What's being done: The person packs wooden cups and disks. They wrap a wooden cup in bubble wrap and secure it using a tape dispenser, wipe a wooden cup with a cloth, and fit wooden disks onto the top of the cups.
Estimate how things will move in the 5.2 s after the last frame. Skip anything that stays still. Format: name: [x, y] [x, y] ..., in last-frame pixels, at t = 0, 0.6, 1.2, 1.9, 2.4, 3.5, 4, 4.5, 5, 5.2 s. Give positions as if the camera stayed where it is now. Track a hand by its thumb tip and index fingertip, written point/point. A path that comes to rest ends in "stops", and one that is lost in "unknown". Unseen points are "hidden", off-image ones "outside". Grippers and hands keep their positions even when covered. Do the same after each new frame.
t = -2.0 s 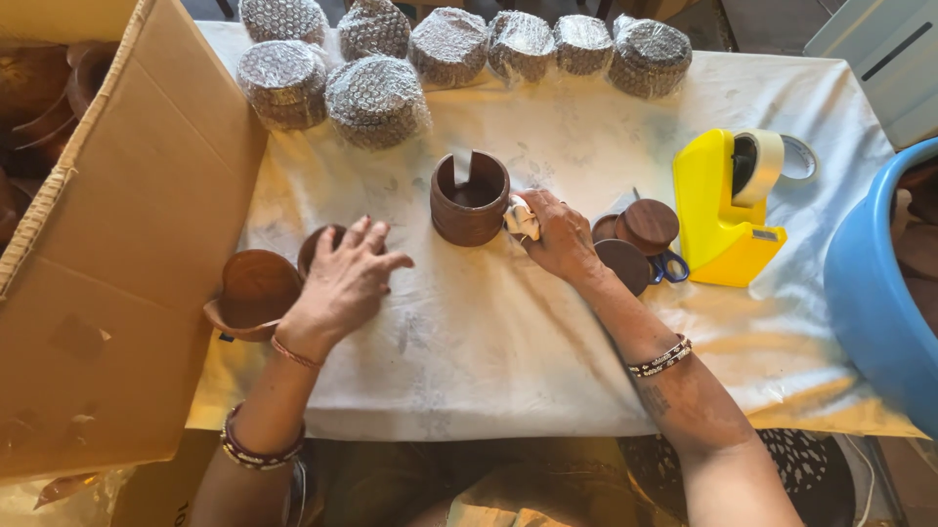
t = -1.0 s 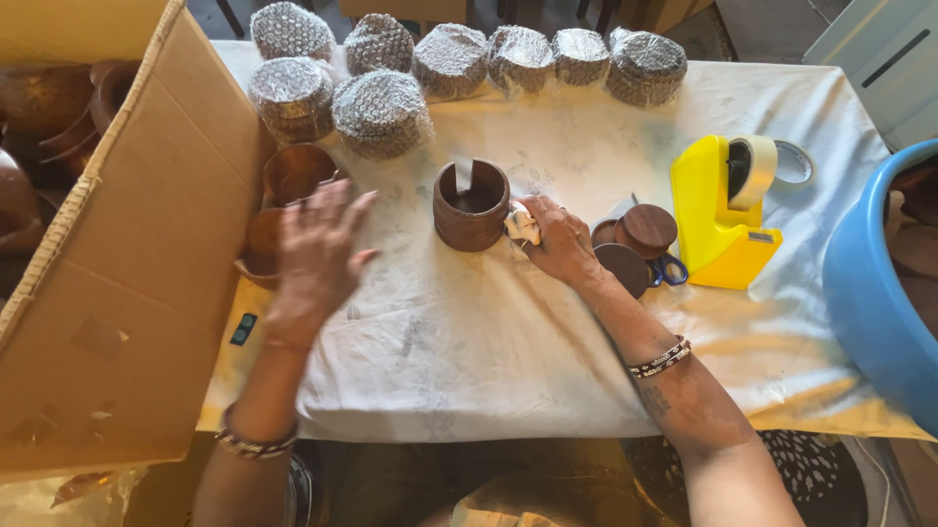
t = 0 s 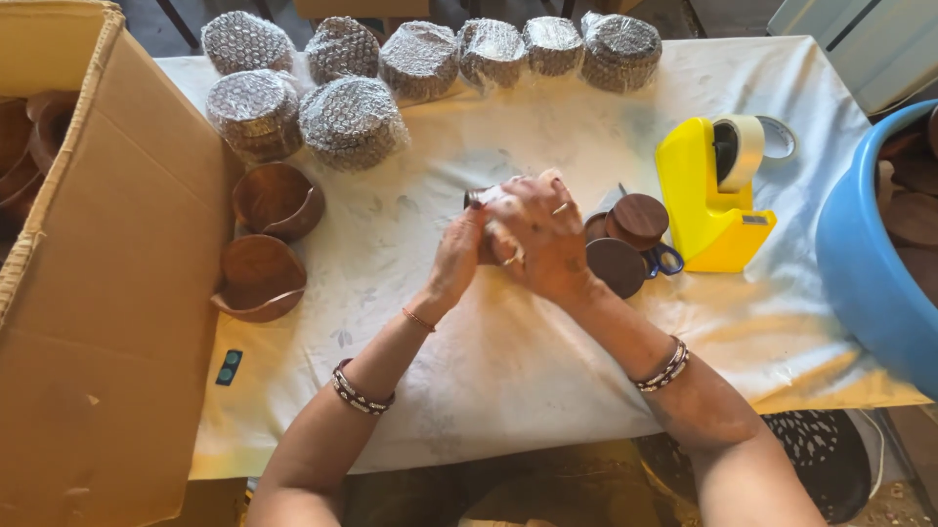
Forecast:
ribbed slotted wooden cup: [491, 227] [490, 228] [530, 217] [524, 218] [491, 215] [495, 228] [523, 238] [496, 220] [506, 234] [489, 224]
white wiping cloth: [501, 196] [538, 202] [559, 189] [560, 191] [517, 203] [547, 204] [549, 200] [554, 210] stops
left hand: [474, 206]/[502, 214] [461, 204]/[490, 206] [514, 245]/[514, 234] [515, 257]/[510, 246] [497, 227]/[502, 200] [510, 276]/[507, 269] [522, 281]/[523, 266] [501, 264]/[508, 234] [498, 224]/[510, 212] [476, 209]/[493, 203]
right hand: [495, 243]/[492, 207] [494, 256]/[481, 230] [554, 188]/[548, 174] [550, 187]/[547, 178] [507, 225]/[507, 199] [494, 246]/[494, 221] [540, 198]/[531, 187] [484, 260]/[483, 221] [523, 210]/[518, 198] [486, 253]/[482, 226]

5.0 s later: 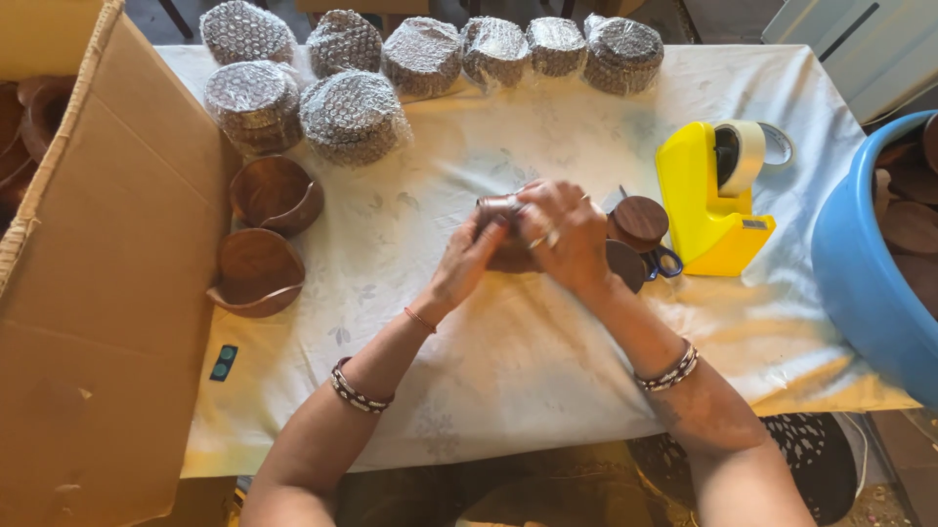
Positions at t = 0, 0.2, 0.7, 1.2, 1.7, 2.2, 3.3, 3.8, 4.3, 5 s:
ribbed slotted wooden cup: [509, 233] [491, 223] [502, 219] [518, 220] [508, 223] [501, 228] [492, 217] [503, 225] [475, 203] [504, 217]
white wiping cloth: [557, 214] [556, 215] [554, 208] [566, 198] [549, 205] [573, 199] [530, 192] [527, 192] [516, 213] [543, 224]
left hand: [501, 223]/[513, 211] [478, 207]/[495, 202] [514, 250]/[518, 216] [524, 267]/[532, 242] [526, 264]/[530, 252] [521, 287]/[522, 269] [443, 190]/[478, 186] [482, 207]/[506, 209] [431, 188]/[461, 181] [520, 265]/[523, 251]
right hand: [528, 209]/[523, 197] [490, 252]/[487, 225] [522, 216]/[521, 198] [555, 190]/[547, 175] [539, 202]/[534, 186] [492, 251]/[490, 223] [535, 193]/[527, 170] [538, 201]/[529, 163] [519, 215]/[518, 187] [508, 234]/[503, 201]

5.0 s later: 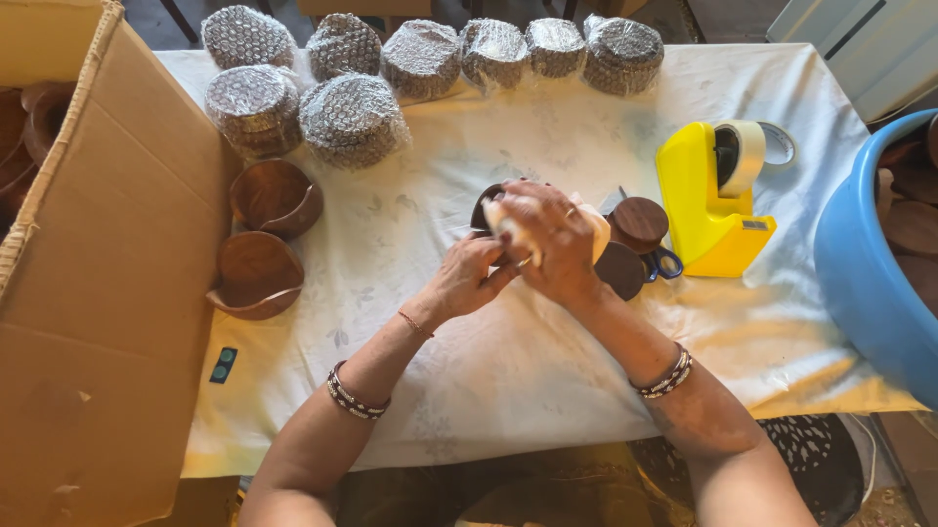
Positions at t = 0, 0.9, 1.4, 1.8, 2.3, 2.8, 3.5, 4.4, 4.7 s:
ribbed slotted wooden cup: [501, 221] [507, 215] [485, 220] [520, 223] [497, 214] [487, 211] [492, 213] [493, 214] [502, 214]
white wiping cloth: [539, 228] [535, 195] [505, 231] [558, 186] [534, 200] [510, 220] [532, 193] [525, 202] [540, 212]
left hand: [518, 269]/[521, 255] [507, 249]/[507, 240] [473, 209]/[484, 201] [523, 260]/[518, 241] [503, 233]/[499, 221] [488, 221]/[495, 204] [487, 217]/[448, 172] [502, 242]/[458, 169] [496, 236]/[463, 174]
right hand: [505, 239]/[500, 206] [528, 203]/[530, 176] [494, 247]/[489, 211] [559, 183]/[549, 178] [524, 208]/[524, 182] [509, 244]/[497, 204] [527, 201]/[534, 174] [519, 207]/[520, 188] [544, 186]/[533, 175]

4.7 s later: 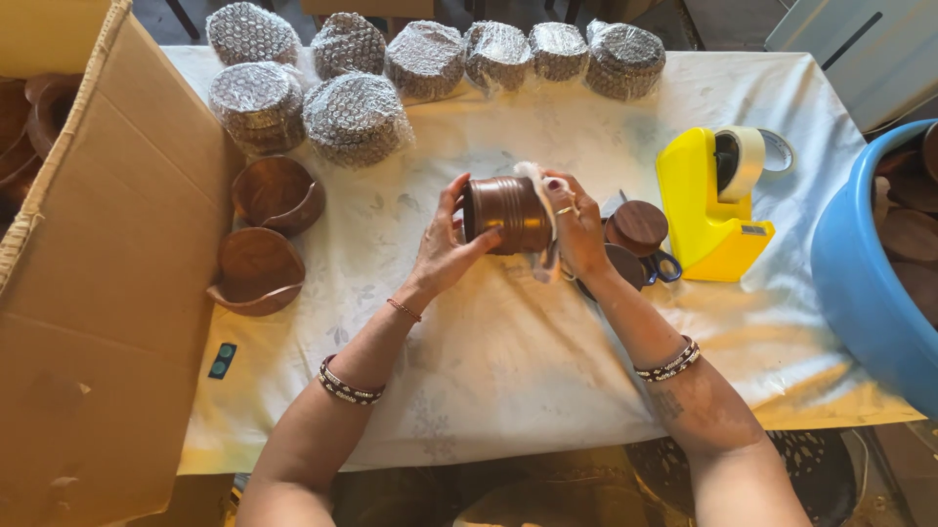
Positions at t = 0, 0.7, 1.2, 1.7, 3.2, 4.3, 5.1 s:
ribbed slotted wooden cup: [506, 215] [512, 223] [529, 234] [464, 186] [512, 239] [496, 223] [493, 234]
white wiping cloth: [544, 214] [544, 210] [553, 190] [533, 213] [537, 215] [545, 211] [540, 219]
left hand: [500, 236]/[468, 174] [507, 250]/[477, 174] [519, 276]/[504, 194] [478, 215]/[421, 155] [534, 274]/[505, 192] [470, 200]/[469, 184] [474, 209]/[477, 193]
right hand: [549, 188]/[537, 176] [537, 207]/[528, 189] [569, 182]/[545, 181] [519, 215]/[515, 204] [521, 217]/[534, 177] [544, 228]/[527, 184] [533, 228]/[522, 197]

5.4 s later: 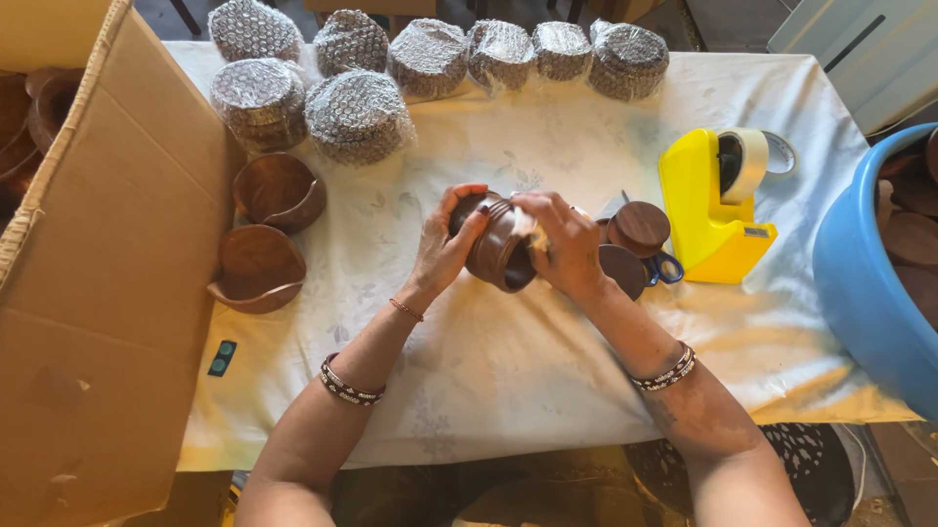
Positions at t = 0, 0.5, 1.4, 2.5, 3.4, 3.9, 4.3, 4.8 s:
white wiping cloth: [528, 222] [518, 227] [533, 208] [528, 203] [515, 223] [513, 225] [529, 207] [525, 213]
right hand: [530, 236]/[516, 202] [523, 242]/[507, 214] [522, 222]/[522, 200] [524, 224]/[524, 199] [528, 239]/[513, 210] [528, 233]/[514, 209] [515, 220]/[529, 192] [535, 231]/[531, 195]

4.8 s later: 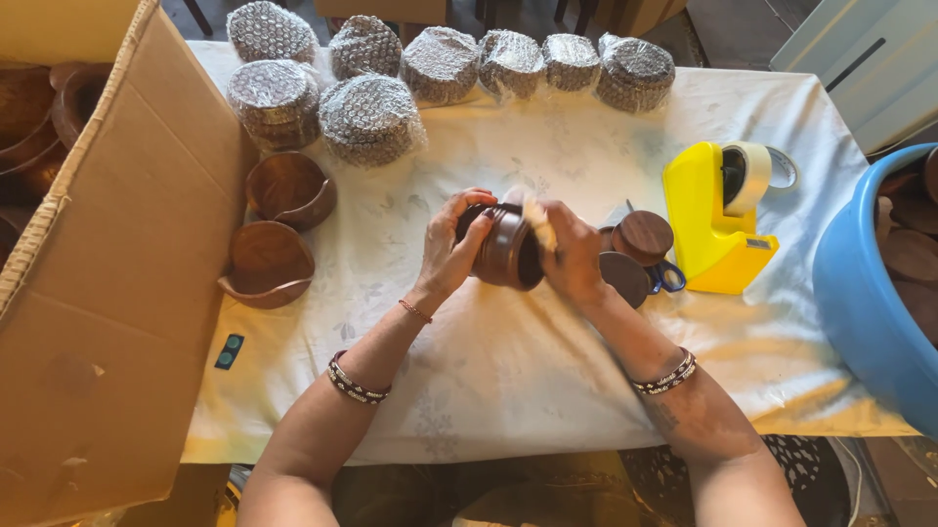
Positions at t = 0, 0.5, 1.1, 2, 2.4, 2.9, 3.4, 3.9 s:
right hand: [544, 237]/[541, 201] [526, 225]/[533, 205] [531, 219]/[536, 197] [532, 241]/[526, 212] [540, 242]/[531, 203] stops

